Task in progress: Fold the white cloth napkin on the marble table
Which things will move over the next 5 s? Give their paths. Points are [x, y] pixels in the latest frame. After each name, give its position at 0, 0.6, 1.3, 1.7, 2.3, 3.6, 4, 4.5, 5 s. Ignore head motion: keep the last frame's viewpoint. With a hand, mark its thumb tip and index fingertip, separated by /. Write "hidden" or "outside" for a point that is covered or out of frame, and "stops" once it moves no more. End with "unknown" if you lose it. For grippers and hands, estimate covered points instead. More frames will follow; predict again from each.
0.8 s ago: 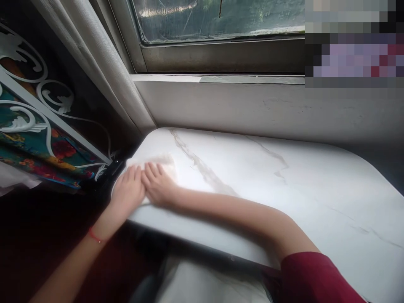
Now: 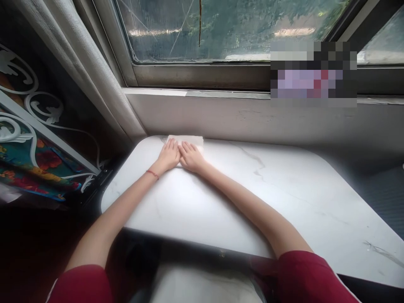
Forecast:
white cloth napkin: [184, 149] [194, 205] [218, 150] [220, 151] [223, 203] [247, 151] [262, 172] [294, 201] [300, 155]
left hand: [178, 151]/[176, 142] [184, 211]/[187, 189] [213, 153]/[210, 142] [213, 154]/[211, 144] [211, 203]/[216, 184] [247, 160]/[242, 144] [259, 180]/[257, 163] [287, 211]/[281, 188] [302, 160]/[290, 148]
right hand: [181, 156]/[179, 146] [185, 224]/[184, 198] [215, 159]/[213, 147] [215, 160]/[213, 148] [210, 220]/[209, 197] [244, 151]/[242, 148] [259, 172]/[257, 169] [292, 205]/[284, 202] [306, 157]/[296, 152]

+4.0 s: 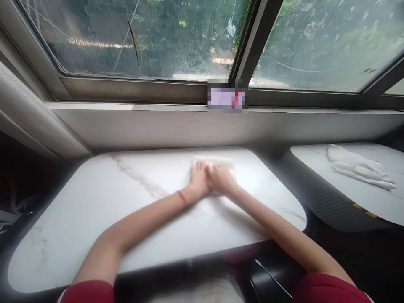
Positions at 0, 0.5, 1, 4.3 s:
white cloth napkin: [213, 174] [238, 193] [237, 155] [211, 188]
left hand: [213, 182]/[209, 167] [235, 203]/[229, 185] [239, 158]/[230, 150] [211, 191]/[213, 184]
right hand: [210, 174]/[210, 172] [237, 197]/[232, 196] [241, 156]/[235, 153] [205, 194]/[202, 180]

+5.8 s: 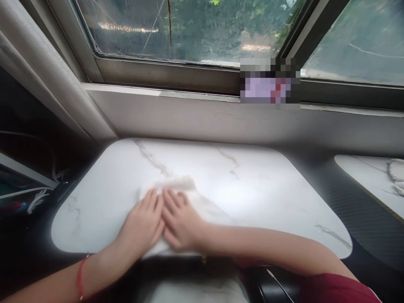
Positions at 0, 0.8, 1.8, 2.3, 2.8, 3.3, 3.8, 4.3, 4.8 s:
white cloth napkin: [169, 212] [127, 156] [164, 174] [185, 149] [187, 149] [221, 215] [231, 231] [245, 174] [241, 158]
left hand: [159, 216]/[161, 196] [119, 155]/[125, 152] [161, 181]/[161, 174] [181, 151]/[180, 144] [183, 153]/[182, 148] [206, 221]/[212, 204] [239, 230]/[238, 200] [250, 173]/[249, 158] [245, 155]/[239, 144]
right hand: [161, 231]/[157, 202] [120, 162]/[120, 151] [163, 186]/[159, 173] [182, 153]/[179, 146] [185, 154]/[181, 148] [218, 223]/[209, 200] [241, 226]/[237, 199] [249, 171]/[247, 158] [246, 153]/[242, 144]

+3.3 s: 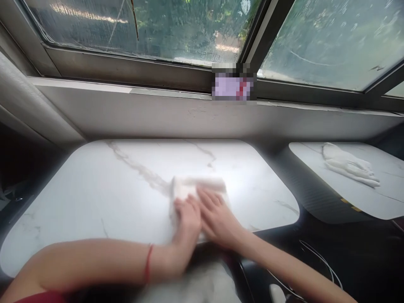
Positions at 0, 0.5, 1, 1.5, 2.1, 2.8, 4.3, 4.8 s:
white cloth napkin: [200, 206] [209, 219] [220, 166] [216, 152] [244, 182] [236, 155] [197, 162] [184, 151]
left hand: [187, 214]/[192, 198] [216, 217]/[214, 190] [224, 165]/[222, 151] [220, 149]/[214, 139] [245, 181]/[240, 170] [235, 156]/[232, 147] [195, 159]/[192, 154] [181, 149]/[179, 143]
right hand: [197, 214]/[188, 194] [218, 214]/[212, 189] [224, 163]/[221, 152] [220, 147]/[217, 139] [255, 180]/[247, 166] [243, 152]/[236, 143] [202, 159]/[200, 148] [189, 148]/[188, 138]

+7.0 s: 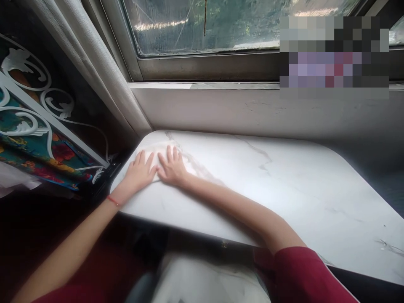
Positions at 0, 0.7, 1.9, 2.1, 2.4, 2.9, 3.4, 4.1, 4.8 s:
white cloth napkin: [158, 162] [157, 171] [227, 186] [232, 159] [240, 146] [244, 153] [259, 191] [260, 144] [289, 178]
left hand: [155, 166]/[153, 153] [154, 174]/[152, 159] [221, 192]/[222, 172] [229, 165]/[227, 150] [239, 151]/[235, 138] [240, 156]/[240, 149] [247, 184]/[251, 177] [260, 142]/[254, 140] [285, 179]/[281, 170]
right hand: [157, 169]/[159, 152] [157, 179]/[153, 160] [218, 197]/[218, 175] [228, 168]/[229, 152] [239, 153]/[237, 140] [241, 162]/[241, 155] [260, 195]/[257, 197] [263, 147]/[259, 142] [297, 173]/[291, 179]

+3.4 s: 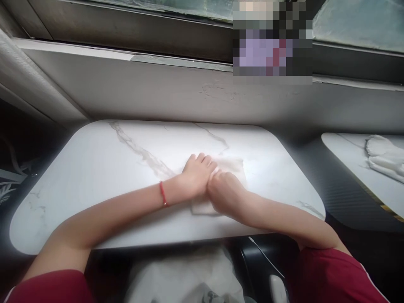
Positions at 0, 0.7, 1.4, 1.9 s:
white cloth napkin: [218, 183] [217, 134] [241, 166] [262, 169]
left hand: [207, 178]/[211, 169] [217, 132]/[211, 130] [238, 166]/[235, 158] [267, 175]/[258, 157]
right hand: [219, 189]/[217, 189] [219, 137]/[216, 132] [247, 160]/[243, 166] [270, 169]/[265, 169]

